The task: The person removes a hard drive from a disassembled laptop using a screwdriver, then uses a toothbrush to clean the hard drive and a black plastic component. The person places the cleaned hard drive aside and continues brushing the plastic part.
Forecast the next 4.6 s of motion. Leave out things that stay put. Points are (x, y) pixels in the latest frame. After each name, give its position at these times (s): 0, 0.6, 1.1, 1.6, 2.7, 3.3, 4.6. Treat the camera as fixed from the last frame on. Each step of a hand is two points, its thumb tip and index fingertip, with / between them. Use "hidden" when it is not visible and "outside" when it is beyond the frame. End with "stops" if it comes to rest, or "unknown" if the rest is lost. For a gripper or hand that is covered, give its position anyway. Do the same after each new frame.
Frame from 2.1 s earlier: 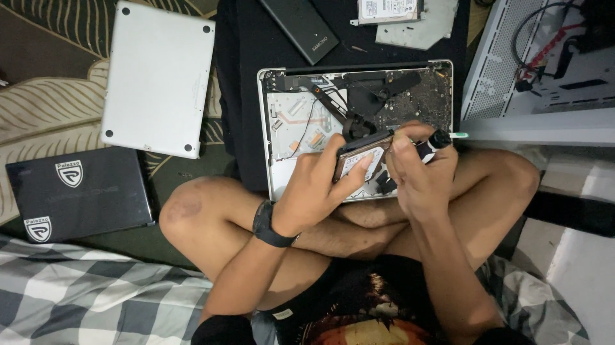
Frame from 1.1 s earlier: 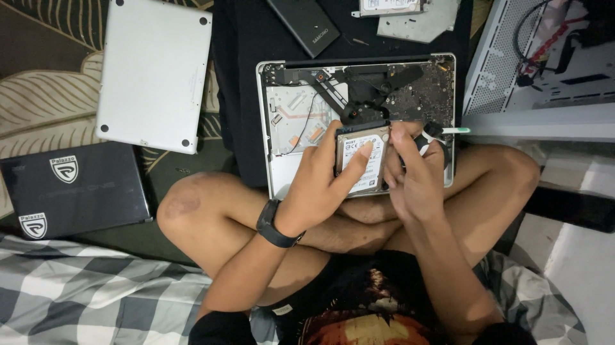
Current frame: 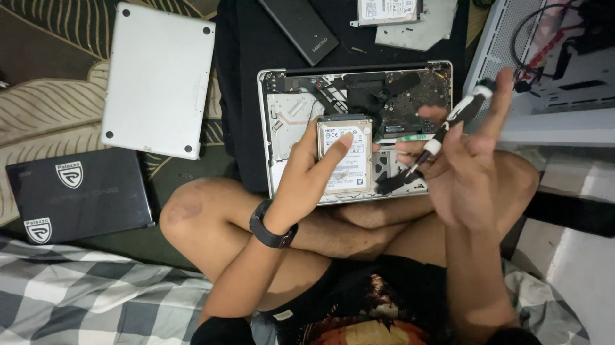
silver HGST hard drive with white label: (345, 155) (348, 163) (349, 163) (348, 162) (348, 163) (345, 160) (352, 167)
black and white screwdriver: (450, 129) (471, 105) (456, 133) (449, 133) (441, 130) (426, 115) (420, 120)
left hand: (347, 135)/(349, 115) (353, 143)/(363, 132) (353, 146)/(356, 129) (351, 145)/(353, 130) (353, 146)/(356, 128) (347, 140)/(351, 126) (374, 143)/(339, 107)
right hand: (454, 129)/(494, 81) (439, 111)/(546, 84) (441, 130)/(524, 170) (432, 128)/(514, 138) (423, 124)/(498, 135) (406, 125)/(468, 101) (393, 135)/(463, 90)

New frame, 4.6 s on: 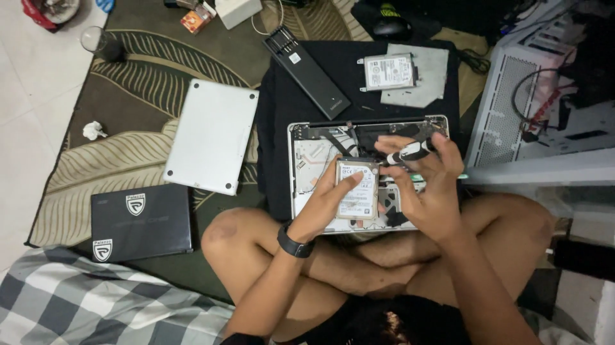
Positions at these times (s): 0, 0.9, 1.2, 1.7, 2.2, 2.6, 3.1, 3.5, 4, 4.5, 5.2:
silver HGST hard drive with white label: (357, 190) (360, 189) (360, 190) (362, 190) (358, 186) (359, 187) (361, 195) (359, 193) (365, 186) (369, 191) (367, 191)
black and white screwdriver: (408, 153) (408, 156) (410, 159) (409, 157) (410, 150) (410, 153) (409, 165) (408, 167) (389, 93) (349, 101) (348, 103)
left hand: (369, 168)/(348, 146) (369, 170)/(351, 147) (364, 173)/(346, 150) (365, 174)/(364, 161) (368, 170)/(349, 148) (368, 170)/(354, 145) (374, 173)/(361, 145) (368, 174)/(358, 146) (370, 187)/(370, 164) (377, 201)/(374, 169) (375, 199)/(372, 173)
right hand: (391, 167)/(434, 130) (394, 167)/(438, 132) (395, 163)/(440, 135) (395, 163)/(434, 138) (399, 163)/(445, 124) (401, 165)/(444, 137) (400, 171)/(436, 147) (396, 171)/(437, 152) (374, 96)/(378, 67) (334, 108)/(333, 100) (338, 109)/(332, 100)

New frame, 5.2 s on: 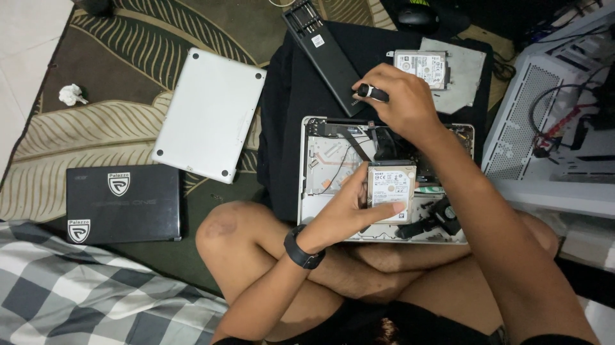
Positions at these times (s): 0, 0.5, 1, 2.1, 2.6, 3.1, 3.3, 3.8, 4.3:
silver HGST hard drive with white label: (391, 195) (392, 197) (399, 191) (415, 186) (413, 190) (414, 188) (416, 189) (418, 190) (406, 192)
black and white screwdriver: (372, 93) (372, 93) (412, 79) (477, 202) (475, 201) (474, 200) (477, 200) (474, 202) (461, 194)
left hand: (401, 205)/(397, 175) (400, 208)/(398, 169) (400, 210)/(395, 179) (393, 180)/(405, 168) (392, 175)/(407, 167) (398, 174)/(411, 164) (402, 179)/(411, 166) (411, 183)/(408, 182) (416, 193)/(411, 189)
right hand: (360, 98)/(355, 87) (358, 96)/(358, 92) (391, 79)/(390, 75) (449, 179)/(449, 183) (446, 179)/(447, 184) (450, 177)/(449, 181) (453, 176)/(452, 179) (443, 177)/(445, 181) (424, 179)/(423, 180)

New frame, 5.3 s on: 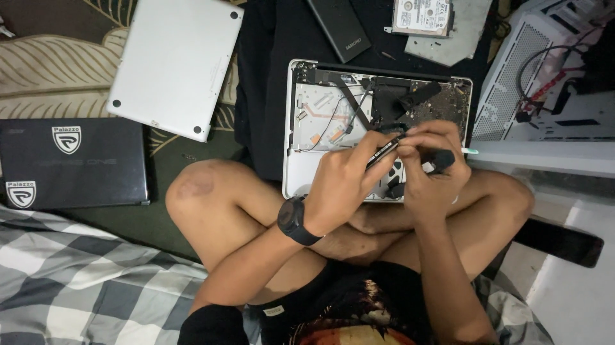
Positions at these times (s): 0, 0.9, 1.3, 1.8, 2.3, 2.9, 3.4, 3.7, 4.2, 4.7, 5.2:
silver HGST hard drive with white label: (384, 155) (382, 164) (383, 172) (381, 169) (383, 168) (385, 167) (383, 167) (381, 166) stops
black and white screwdriver: (437, 162) (425, 128) (414, 125) (413, 125) (434, 111) (468, 115) (456, 124) (451, 122) (448, 121) (449, 122) (423, 135)
left hand: (393, 155)/(387, 144) (384, 149)/(376, 149) (378, 154)/(375, 154) (377, 152)/(373, 153) (380, 144)/(364, 158) (384, 143)/(368, 155) (384, 141)/(369, 155) (384, 141)/(368, 154) (383, 142)/(371, 154) stops
right hand: (397, 135)/(401, 138) (384, 134)/(389, 128) (378, 133)/(378, 136) (379, 132)/(376, 133) (428, 117)/(433, 59) (446, 119)/(528, 90) (438, 120)/(516, 108) (433, 118)/(511, 106) (430, 117)/(508, 107) (430, 118)/(511, 110) (382, 134)/(461, 135)

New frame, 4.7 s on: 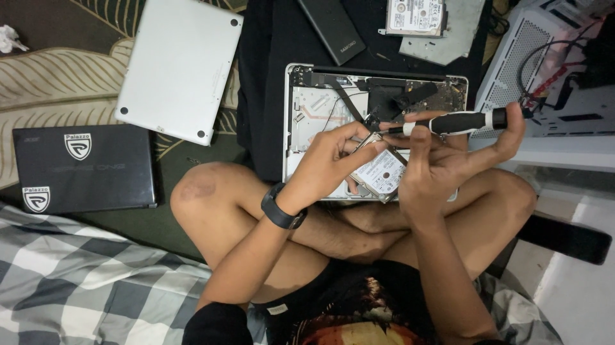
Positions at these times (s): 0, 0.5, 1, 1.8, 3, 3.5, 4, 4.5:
black and white screwdriver: (447, 124) (422, 137) (417, 140) (411, 131) (414, 145) (429, 144) (429, 149) (434, 151)
right hand: (428, 120)/(508, 111) (381, 137)/(459, 136) (387, 140)/(461, 129) (388, 140)/(445, 115) (384, 143)/(421, 125) (388, 143)/(464, 136) (388, 148)/(468, 140) (394, 146)/(481, 150)

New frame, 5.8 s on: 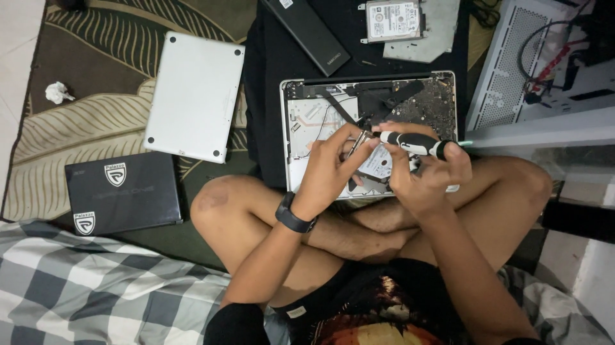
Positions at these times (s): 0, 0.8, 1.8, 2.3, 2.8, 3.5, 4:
silver HGST hard drive with white label: (374, 161) (377, 140) (369, 127) (361, 135) (346, 154) (357, 249) (315, 240)
black and white screwdriver: (411, 143) (463, 19) (443, 26) (447, 33) stops
left hand: (371, 143)/(368, 147) (363, 149)/(363, 126) (354, 137)/(354, 116) (351, 127)/(347, 108) (346, 156)/(324, 136) (365, 270)/(348, 256) (322, 246)/(328, 227)
right hand: (387, 142)/(454, 142) (447, 37)/outside (440, 20)/(453, 10) (387, 157)/(392, 107) (407, 150)/(387, 150) (373, 216)/(359, 204) (344, 227)/(327, 200)

